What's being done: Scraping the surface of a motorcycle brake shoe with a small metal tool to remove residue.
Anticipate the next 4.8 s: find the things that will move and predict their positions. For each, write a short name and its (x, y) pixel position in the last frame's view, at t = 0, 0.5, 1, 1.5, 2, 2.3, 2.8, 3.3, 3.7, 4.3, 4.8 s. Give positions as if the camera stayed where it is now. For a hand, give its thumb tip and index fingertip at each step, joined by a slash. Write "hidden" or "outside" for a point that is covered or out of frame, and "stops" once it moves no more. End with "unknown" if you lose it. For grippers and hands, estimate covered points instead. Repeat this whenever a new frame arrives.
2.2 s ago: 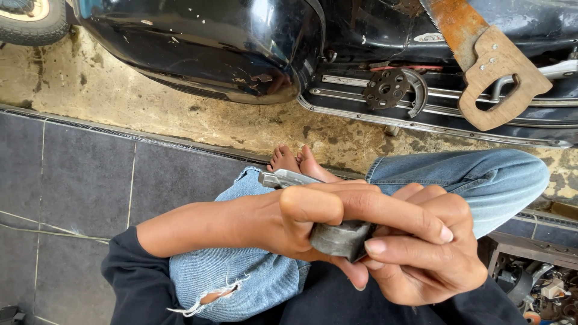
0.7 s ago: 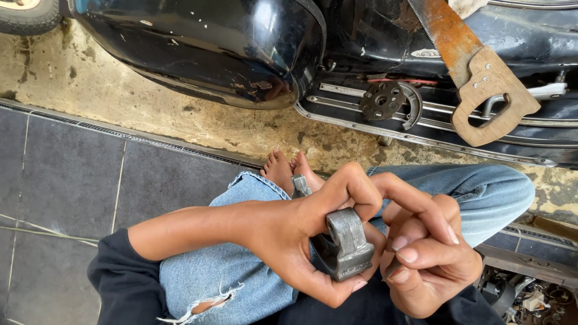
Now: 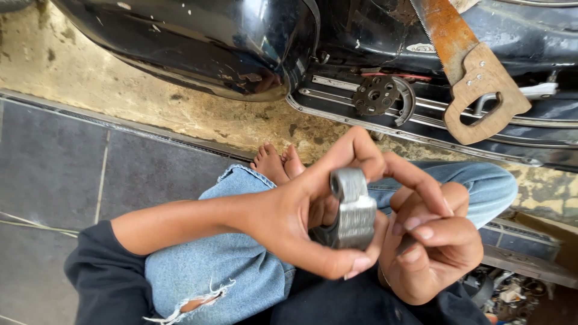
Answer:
curved grey metal brake shoe: (350, 215) (344, 219) (312, 236) (336, 226) (331, 239) (331, 237) (335, 232) (337, 227) (337, 222) (335, 218) (339, 220)
small flat metal scraper blade: (406, 243) (432, 234) (429, 227) (416, 224) (374, 238) (371, 229) (368, 228) (369, 214) (366, 213) (363, 208) (375, 203)
left hand: (359, 267)/(360, 190) (345, 264)/(370, 194) (303, 230)/(357, 193) (349, 257)/(377, 207) (355, 262)/(366, 230) (350, 254)/(360, 214) (349, 253)/(357, 209) (349, 245)/(360, 202) (355, 240)/(360, 200) (352, 236)/(358, 195) (352, 241)/(363, 197)
right hand: (416, 247)/(422, 236) (437, 237)/(453, 224) (437, 235)/(454, 200) (420, 233)/(423, 206) (379, 236)/(389, 229) (376, 225)/(382, 221) (375, 225)/(377, 218) (377, 214)/(376, 205) (376, 216)/(372, 202) (376, 208)/(370, 194) (382, 207)/(381, 193)

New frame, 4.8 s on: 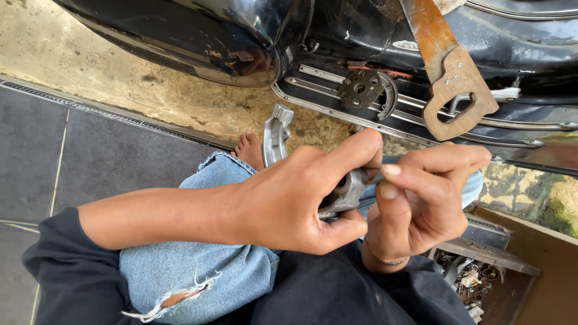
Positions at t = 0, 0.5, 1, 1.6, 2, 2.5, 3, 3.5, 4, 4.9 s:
curved grey metal brake shoe: (343, 195) (343, 194) (344, 195) (346, 197) (345, 194) (343, 190) (353, 173) (360, 209) (360, 212) (370, 199)
small flat metal scraper blade: (375, 181) (367, 185) (369, 181) (366, 187) (363, 183) (358, 185) (421, 179) (391, 212) (388, 211) (384, 208)
left hand: (354, 217)/(371, 171) (355, 216)/(370, 170) (359, 212)/(369, 170) (368, 217)/(373, 175) (368, 210)/(371, 169) (367, 207)/(368, 165) (373, 217)/(363, 152) (381, 241)/(389, 187) (375, 244)/(387, 189) (382, 225)/(389, 181)
right hand: (380, 185)/(381, 171) (376, 190)/(374, 176) (374, 185)/(374, 173) (373, 188)/(372, 176) (369, 187)/(368, 175) (364, 189)/(361, 176) (421, 180)/(436, 163) (400, 212)/(409, 206) (401, 210)/(406, 203) (394, 211)/(392, 198)

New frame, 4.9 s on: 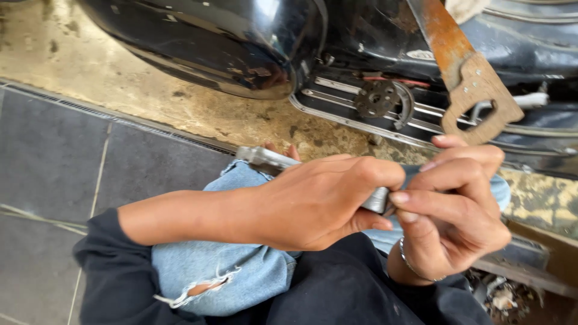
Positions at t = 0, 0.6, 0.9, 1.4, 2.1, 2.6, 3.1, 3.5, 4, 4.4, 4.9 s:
curved grey metal brake shoe: (374, 200) (375, 205) (371, 205) (368, 212) (366, 220) (366, 215) (368, 214) (369, 215) (370, 203) stops
small flat metal scraper blade: (390, 209) (400, 204) (397, 207) (404, 203) (393, 220) (384, 222) (383, 221) (383, 219) (385, 209) (381, 214) (387, 207)
left hand: (387, 226)/(392, 183) (389, 234)/(397, 187) (385, 233)/(394, 184) (382, 243)/(388, 195) (381, 252)/(391, 201) (377, 244)/(387, 194) (376, 239)/(392, 194) (379, 237)/(396, 192) (378, 230)/(390, 181) stops
right hand: (400, 213)/(399, 200) (416, 192)/(419, 196) (404, 195)/(410, 197) (408, 196)/(420, 187) (399, 215)/(404, 209) (389, 208)/(390, 209) (387, 207)/(388, 212) (387, 211)/(388, 211) (389, 198)/(392, 197) (383, 208)/(386, 204) (394, 202)/(395, 193)

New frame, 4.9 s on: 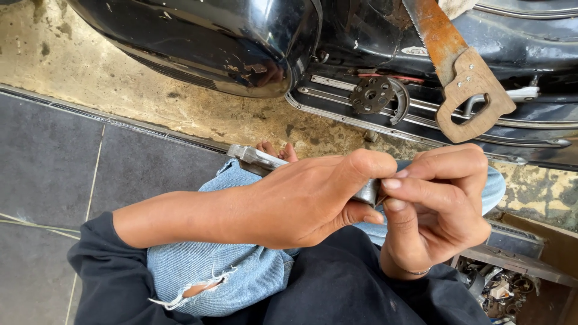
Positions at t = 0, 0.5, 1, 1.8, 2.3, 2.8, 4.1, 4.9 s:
curved grey metal brake shoe: (366, 192) (363, 190) (362, 184) (363, 187) (366, 228) (353, 209) (354, 201) (351, 198)
small flat metal scraper blade: (381, 198) (379, 195) (380, 195) (415, 195) (456, 232) (441, 226) (382, 193) (377, 189)
left hand: (375, 218)/(386, 171) (375, 216)/(383, 164) (376, 213)/(380, 164) (376, 214)/(398, 175) (374, 257)/(399, 233) (369, 242)/(395, 208) (369, 225)/(384, 168) (369, 222)/(380, 168)
right hand: (388, 192)/(389, 183) (385, 192)/(386, 182) (391, 192)/(390, 181) (426, 192)/(429, 182) (463, 243)/(475, 225) (453, 227)/(456, 217) (384, 186)/(393, 184) (383, 183)/(387, 179)

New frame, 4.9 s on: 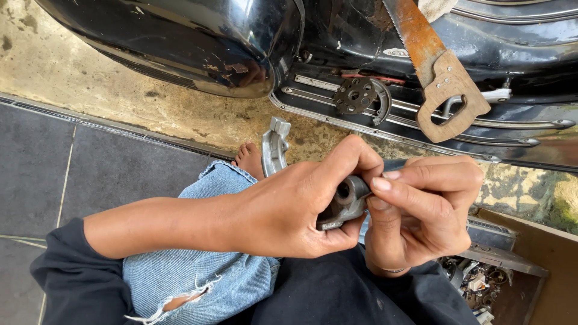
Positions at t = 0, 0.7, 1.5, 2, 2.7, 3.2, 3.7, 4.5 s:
curved grey metal brake shoe: (341, 205) (340, 203) (336, 203) (335, 204) (333, 200) (332, 200) (334, 196) (337, 191)
small flat metal scraper blade: (368, 195) (361, 201) (354, 204) (350, 206) (350, 203) (356, 202) (358, 199) (352, 199)
left hand: (359, 228)/(371, 174) (352, 229)/(368, 176) (346, 227)/(365, 175) (346, 230)/(363, 177) (341, 224)/(359, 177) (341, 225)/(357, 174) (346, 222)/(360, 168) (345, 217)/(362, 158)
right hand: (373, 188)/(377, 185) (366, 190)/(373, 188) (361, 195)/(367, 193) (360, 197)/(360, 198) (359, 192)/(360, 195) (364, 186)/(367, 193) (365, 183)/(369, 190) (368, 180)/(367, 196)

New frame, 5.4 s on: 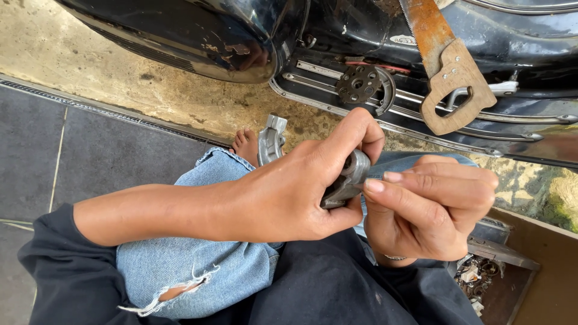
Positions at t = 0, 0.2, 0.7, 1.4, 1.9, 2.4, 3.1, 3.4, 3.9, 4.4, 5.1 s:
curved grey metal brake shoe: (345, 184) (338, 180) (339, 177) (344, 198) (345, 199) (345, 192) (303, 119) (300, 116) (334, 129) (349, 187) (343, 209)
small flat metal scraper blade: (360, 189) (353, 185) (370, 176) (398, 206) (379, 193) (370, 193) (388, 216) (383, 219) (376, 224) (378, 221) (382, 215)
left hand: (348, 209)/(369, 153) (348, 206)/(365, 149) (351, 203)/(364, 150) (364, 226)/(382, 177) (364, 217)/(382, 173) (360, 211)/(377, 162) (376, 210)/(379, 207) (386, 208)/(385, 203) (358, 218)/(396, 187) (355, 213)/(384, 173) (360, 239)/(360, 195)
right hand: (373, 171)/(376, 182) (367, 165)/(368, 178) (382, 162)/(391, 174) (405, 204)/(413, 202) (388, 180)/(392, 186) (379, 177)/(387, 179) (396, 214)/(395, 206) (395, 215)/(394, 208) (358, 257)/(373, 194) (365, 267)/(383, 183) (386, 207)/(397, 201)

